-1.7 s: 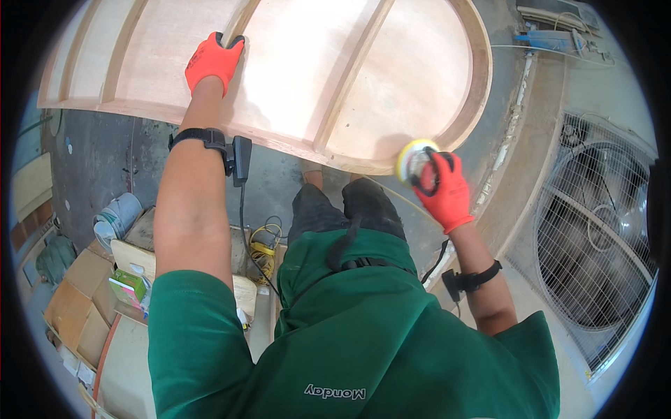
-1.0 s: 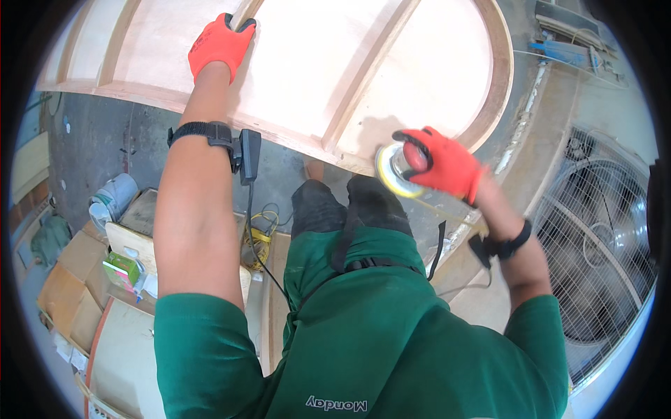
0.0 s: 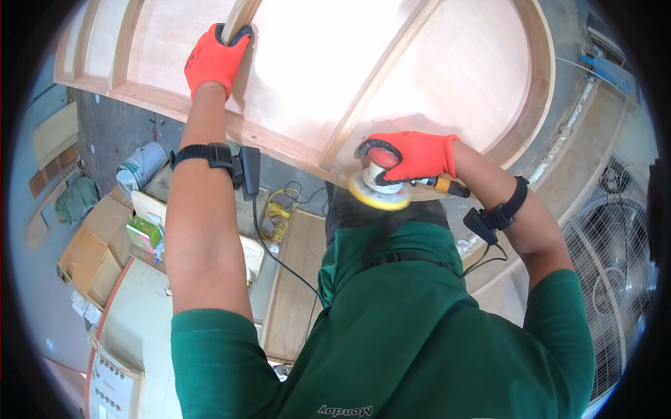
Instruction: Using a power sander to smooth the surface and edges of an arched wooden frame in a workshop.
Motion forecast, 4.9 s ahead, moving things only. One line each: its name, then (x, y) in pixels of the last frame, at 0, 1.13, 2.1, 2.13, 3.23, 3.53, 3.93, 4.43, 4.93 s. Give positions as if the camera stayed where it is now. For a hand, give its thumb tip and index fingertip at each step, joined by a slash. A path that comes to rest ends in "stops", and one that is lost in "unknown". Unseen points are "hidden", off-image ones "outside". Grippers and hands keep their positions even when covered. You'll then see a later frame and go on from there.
orbital power sander with yellow pad: (381, 178) (458, 183) (541, 87) (545, 79) outside outside outside outside (543, 39)
left hand: (248, 34)/(228, 38) (252, 31)/(235, 33) (251, 31)/(230, 27) (251, 30)/(230, 26) (258, 20)/(236, 19) (256, 19)/(235, 19) (255, 21)/(234, 22) (253, 26)/(236, 30) (244, 30)/(221, 30)
right hand: (383, 180)/(364, 154) (452, 181)/(443, 156) (535, 102)/(517, 67) (538, 88)/(517, 55) outside (519, 2)/outside (527, 1)/outside outside (539, 51)/(523, 35)

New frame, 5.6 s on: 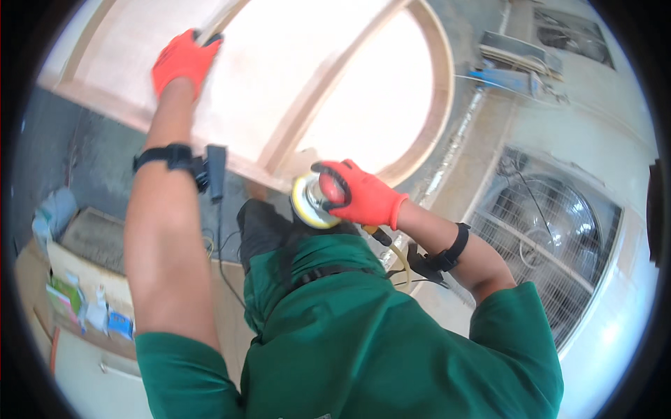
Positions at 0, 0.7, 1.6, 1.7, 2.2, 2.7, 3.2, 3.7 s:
orbital power sander with yellow pad: (319, 196) (439, 32) (395, 185) (405, 178) (448, 95) (439, 131) (433, 138) (445, 102)
left hand: (221, 38)/(193, 34) (209, 48)/(183, 49) (216, 45)/(194, 44) (215, 45)/(193, 43) (207, 51)/(186, 58) (200, 52)/(181, 60) (200, 51)/(178, 55) (200, 53)/(178, 55)
right hand: (335, 207)/(324, 164) (444, 51)/(429, 34) (391, 198)/(394, 167) (406, 188)/(410, 161) (454, 106)/(443, 87) (438, 133)/(429, 119) (430, 141)/(419, 127) (445, 124)/(421, 103)

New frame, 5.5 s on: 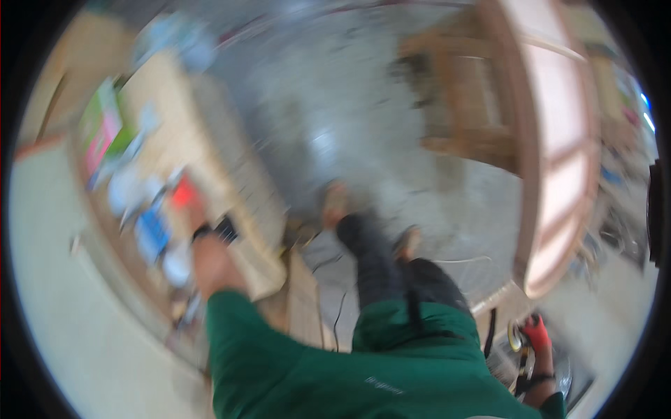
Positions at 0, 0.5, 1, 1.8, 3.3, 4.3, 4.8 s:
orbital power sander with yellow pad: (519, 334) (460, 325) (456, 316) (444, 332) stops
small white glue bottle: (175, 180) (312, 154) (533, 247) (517, 263) stops
left hand: (147, 199)/(136, 191) (313, 160)/(316, 151) (533, 254)/(533, 242) (516, 268)/(516, 262) stops
right hand: (506, 313)/(513, 297) (462, 321)/(467, 312) (458, 318)/(461, 308) (445, 334)/(447, 323) stops

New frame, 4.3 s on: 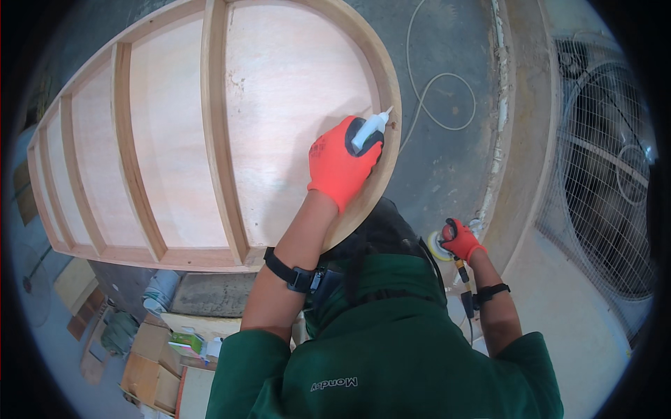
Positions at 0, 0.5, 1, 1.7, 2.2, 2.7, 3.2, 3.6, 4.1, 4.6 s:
orbital power sander with yellow pad: (443, 241) (445, 241) (442, 241) (450, 219) (395, 81) (404, 122) (405, 111) (408, 104) (409, 93) (387, 92)
small white glue bottle: (370, 129) (372, 138) (366, 161) (339, 154) (233, 156) (253, 146) (258, 145) stops
left hand: (376, 144)/(369, 138) (375, 152)/(372, 141) (367, 173)/(364, 160) (345, 171)/(339, 147) (245, 157)/(225, 144) (263, 153)/(238, 138) (268, 152)/(243, 137) stops
right hand: (442, 246)/(450, 218) (443, 246)/(451, 219) (442, 245)/(450, 219) (451, 230)/(460, 201) (412, 88)/(375, 44) (389, 114)/(374, 98) (388, 105)/(378, 90) (389, 100)/(378, 84) (394, 100)/(378, 75) (400, 92)/(366, 79)

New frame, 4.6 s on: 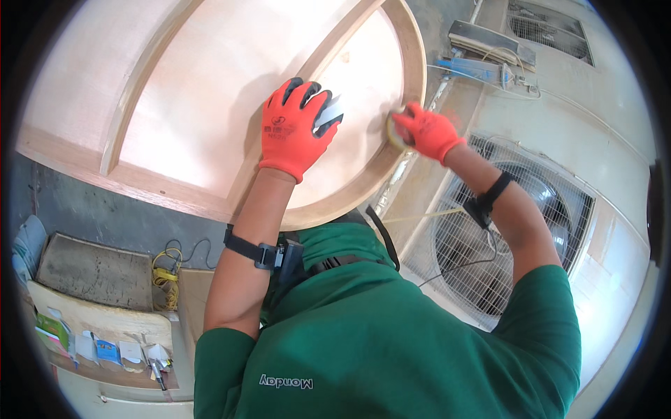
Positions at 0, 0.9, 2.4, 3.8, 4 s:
orbital power sander with yellow pad: (404, 129) (398, 159) (418, 111) (421, 49) outside
small white glue bottle: (329, 112) (290, 96) (249, 73) (267, 99) (271, 110)
left hand: (330, 123)/(327, 97) (299, 106)/(290, 82) (258, 88)/(252, 68) (270, 111)/(267, 86) (276, 123)/(275, 95)
right hand: (411, 133)/(397, 114) (408, 166)/(395, 151) (411, 125)/(429, 102) (426, 59)/(431, 28) outside

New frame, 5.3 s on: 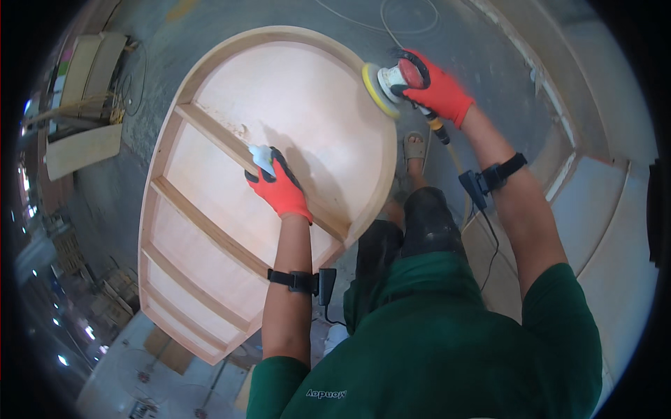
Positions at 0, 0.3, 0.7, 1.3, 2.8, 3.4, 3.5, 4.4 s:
orbital power sander with yellow pad: (393, 84) (397, 163) (386, 207) (389, 187) (391, 119) (355, 235) (375, 212) (309, 29)
small white glue bottle: (262, 159) (255, 156) (255, 154) (256, 145) (253, 155) (255, 145) (258, 142) (266, 171)
left hand: (276, 154)/(269, 153) (265, 154)/(260, 152) (267, 152)/(265, 151) (270, 143)/(268, 142) (268, 153)/(258, 152) (268, 143)/(257, 139) (271, 143)/(259, 141) (276, 169)/(262, 169)
right hand: (403, 93)/(401, 55) (402, 183)/(415, 142) (391, 234)/(388, 216) (388, 208)/(402, 172) (398, 132)/(405, 90) (348, 255)/(373, 224) (369, 233)/(394, 201) (308, 26)/(294, 6)

